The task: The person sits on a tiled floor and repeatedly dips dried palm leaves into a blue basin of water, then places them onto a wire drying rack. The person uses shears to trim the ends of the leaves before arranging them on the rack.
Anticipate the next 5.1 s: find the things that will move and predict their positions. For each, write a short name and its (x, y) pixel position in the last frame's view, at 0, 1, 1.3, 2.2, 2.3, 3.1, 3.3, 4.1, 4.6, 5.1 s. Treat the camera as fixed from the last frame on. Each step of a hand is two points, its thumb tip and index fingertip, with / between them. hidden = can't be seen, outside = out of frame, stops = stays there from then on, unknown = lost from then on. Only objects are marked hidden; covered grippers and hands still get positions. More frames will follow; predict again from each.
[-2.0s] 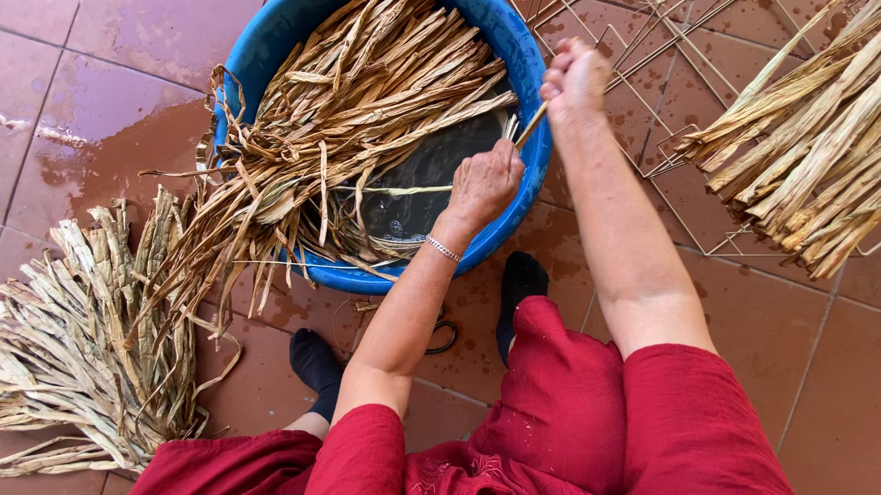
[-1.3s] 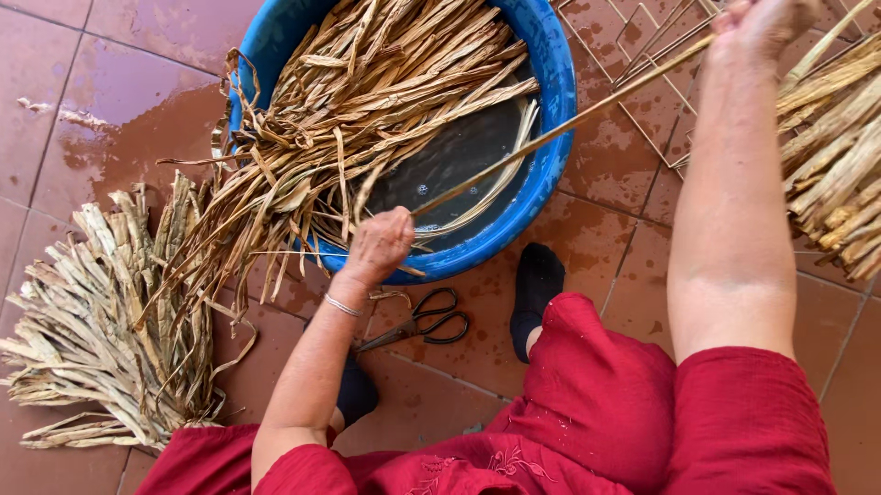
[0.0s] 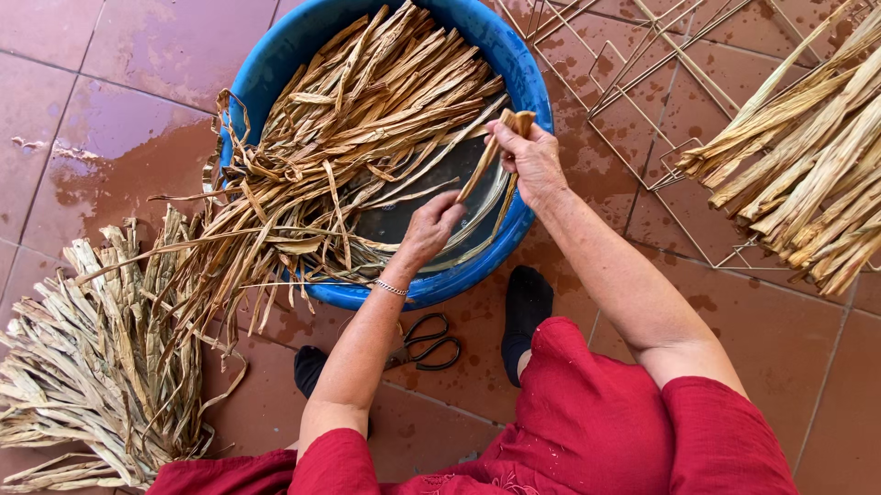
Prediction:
bunch of dried palm leaves: (485, 168) (516, 163) (531, 166) (507, 177) (506, 183) (494, 201) (504, 209) (511, 191) (511, 208) (518, 197)
left hand: (460, 201)/(465, 195) (487, 198)/(485, 205) (476, 225)/(471, 232) (375, 252)/(373, 256) (374, 254)/(374, 252) (478, 176)/(482, 181) (495, 181)/(500, 192) (399, 243)/(399, 245) (442, 174)/(436, 161) (465, 198)/(471, 204)
right hand: (497, 127)/(490, 126) (557, 85)/(542, 92) (597, 72)/(580, 76) (670, 56)/(661, 59) (654, 61)/(638, 65) (504, 148)/(500, 151) (511, 146)/(506, 154) (603, 98)/(592, 107) (523, 135)/(515, 144) (518, 132)/(519, 138)

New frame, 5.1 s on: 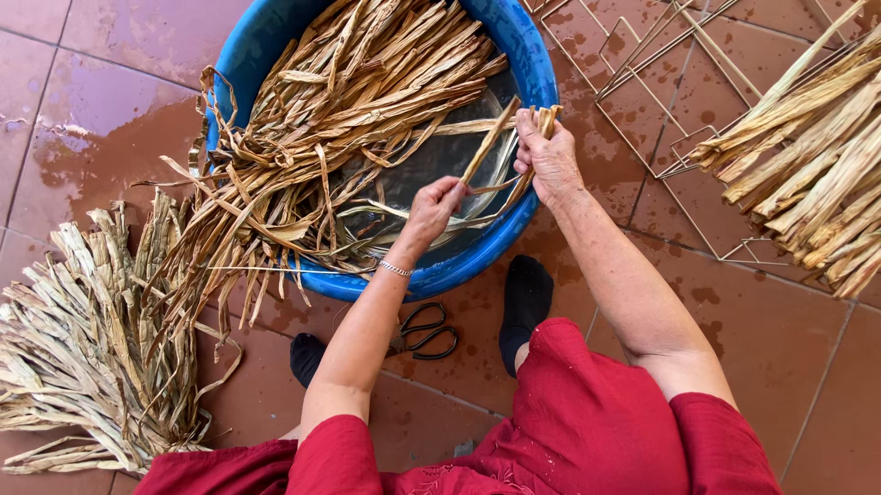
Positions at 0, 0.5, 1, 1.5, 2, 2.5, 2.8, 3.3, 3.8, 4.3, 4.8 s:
bunch of dried palm leaves: (520, 186) (505, 189) (515, 157) (510, 172) (505, 169) (502, 182) (497, 196) (503, 203) (500, 195) (498, 198) (511, 172)
left hand: (464, 185)/(470, 192) (491, 149)/(495, 153) (497, 172)/(501, 176) (450, 225)/(450, 231) (392, 236)/(389, 241) (388, 227)/(387, 225) (428, 167)/(424, 138) (437, 195)/(442, 193) (437, 221)/(419, 181) (480, 171)/(481, 171) (486, 192)/(486, 195)
right hand: (521, 116)/(523, 123) (492, 137)/(490, 141) (535, 100)/(531, 109) (566, 82)/(562, 91) (604, 69)/(596, 76) (554, 98)/(543, 107) (499, 132)/(496, 140) (486, 143)/(482, 152) (485, 150)/(490, 145) (485, 150)/(481, 152) (523, 122)/(517, 133)

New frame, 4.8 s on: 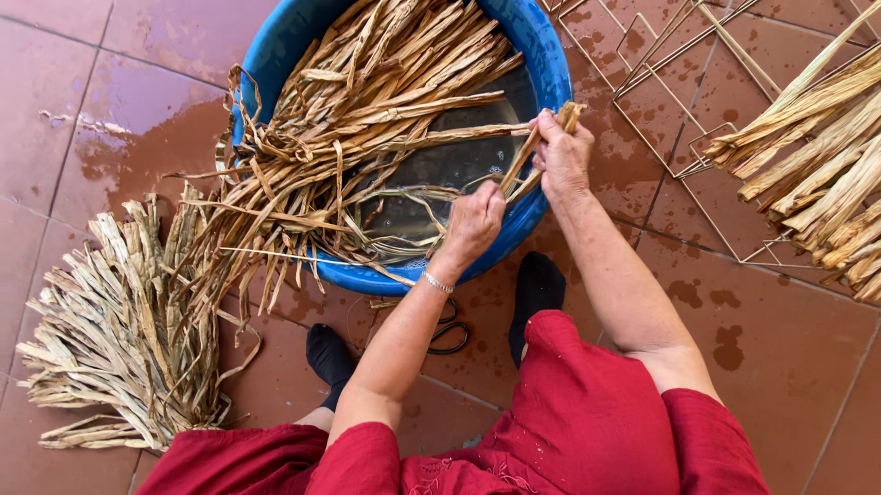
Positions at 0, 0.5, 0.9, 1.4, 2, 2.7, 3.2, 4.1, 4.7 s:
bunch of dried palm leaves: (523, 168) (523, 175) (496, 176) (499, 199) (508, 190) (532, 156) (539, 151) (510, 194) (522, 196)
left hand: (497, 187)/(498, 191) (447, 228)/(444, 233) (408, 203)/(410, 196) (464, 151)/(459, 150) (495, 162)/(502, 168) (513, 169)/(512, 179) (491, 215)/(485, 222) (416, 163)/(416, 132) (464, 151)/(460, 151)
right hand: (536, 118)/(530, 130) (602, 90)/(590, 103) (534, 126)/(525, 128) (495, 146)/(492, 148) (505, 143)/(494, 146) (544, 106)/(531, 118) (623, 56)/(610, 62) (522, 122)/(515, 136) (520, 127)/(511, 135)

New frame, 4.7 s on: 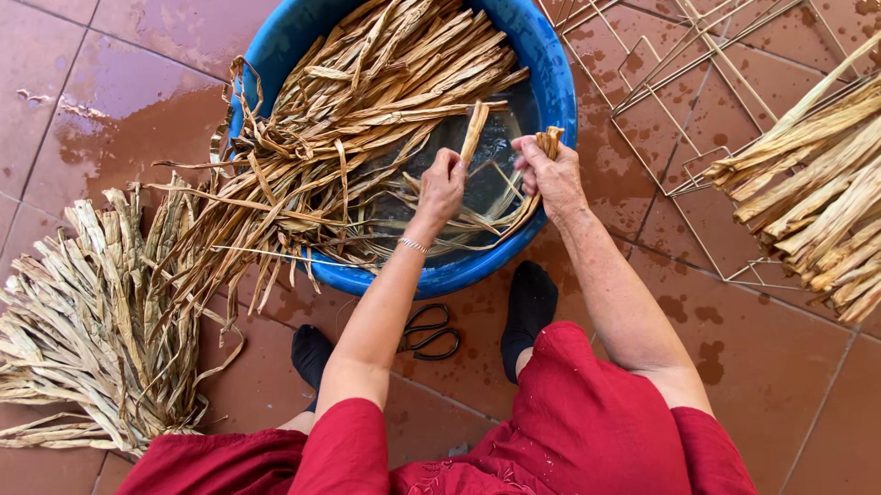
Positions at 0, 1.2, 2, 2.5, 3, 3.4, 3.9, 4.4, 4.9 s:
bunch of dried palm leaves: (524, 206) (552, 163) (534, 131) (619, 90) (516, 119) (479, 164) (493, 215) (525, 209) (515, 207)
left hand: (467, 159)/(463, 158) (545, 184)/(539, 185) (471, 222)/(463, 223) (414, 232)/(411, 239) (440, 226)/(429, 175) (424, 229)/(420, 224) (430, 140)/(442, 111) (429, 151)/(433, 158) (492, 170)/(494, 161)
right hand: (526, 139)/(517, 146) (567, 109)/(556, 122) outside unknown

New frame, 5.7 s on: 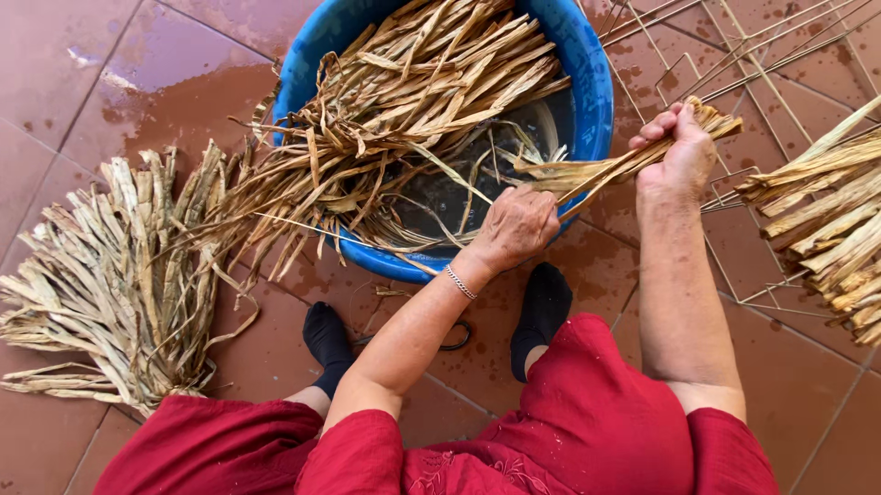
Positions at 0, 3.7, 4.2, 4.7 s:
bunch of dried palm leaves: (599, 172) outside stops
left hand: (551, 210)/(541, 214) (425, 228)/(426, 215) (429, 250)/(428, 236) (381, 245)/(375, 227)

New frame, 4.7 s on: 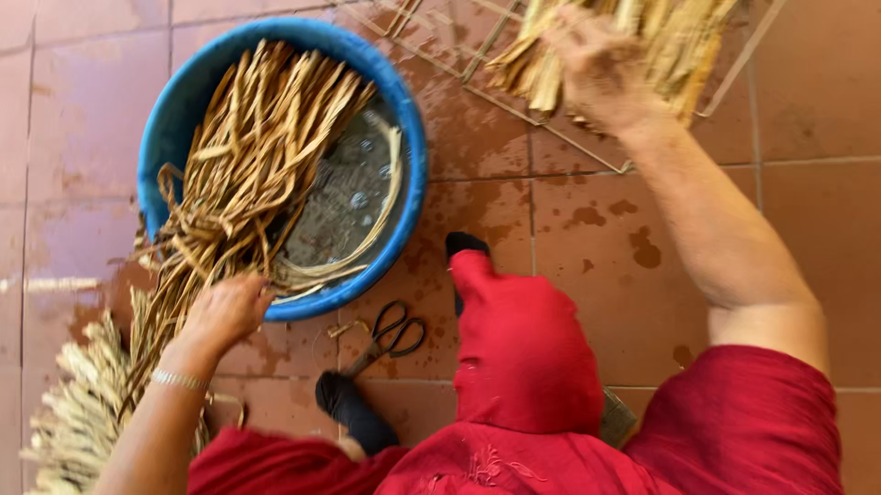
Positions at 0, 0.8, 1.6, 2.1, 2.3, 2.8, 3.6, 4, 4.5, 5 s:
small bunch of dried palm leaves: hidden (342, 188) (333, 163) (319, 144) (336, 140) (396, 134) (363, 184) (357, 205) (330, 171) (337, 163)
left hand: (272, 295)/(263, 283) (323, 202)/(322, 197) (335, 169)/(339, 166) (317, 148)/(330, 160) (326, 152)/(333, 165) (351, 189)/(350, 199) (316, 251)/(317, 251) (304, 178)/(308, 172) (324, 190)/(322, 182) (332, 166)/(338, 177)
right hand: (569, 47)/(549, 44) (351, 189)/(357, 185) (331, 147)/(332, 147) (311, 121)/(305, 128) (341, 82)/(332, 92) outside (375, 69)/(378, 67) (329, 139)/(335, 141) (327, 146)/(326, 142) (335, 131)/(327, 139)

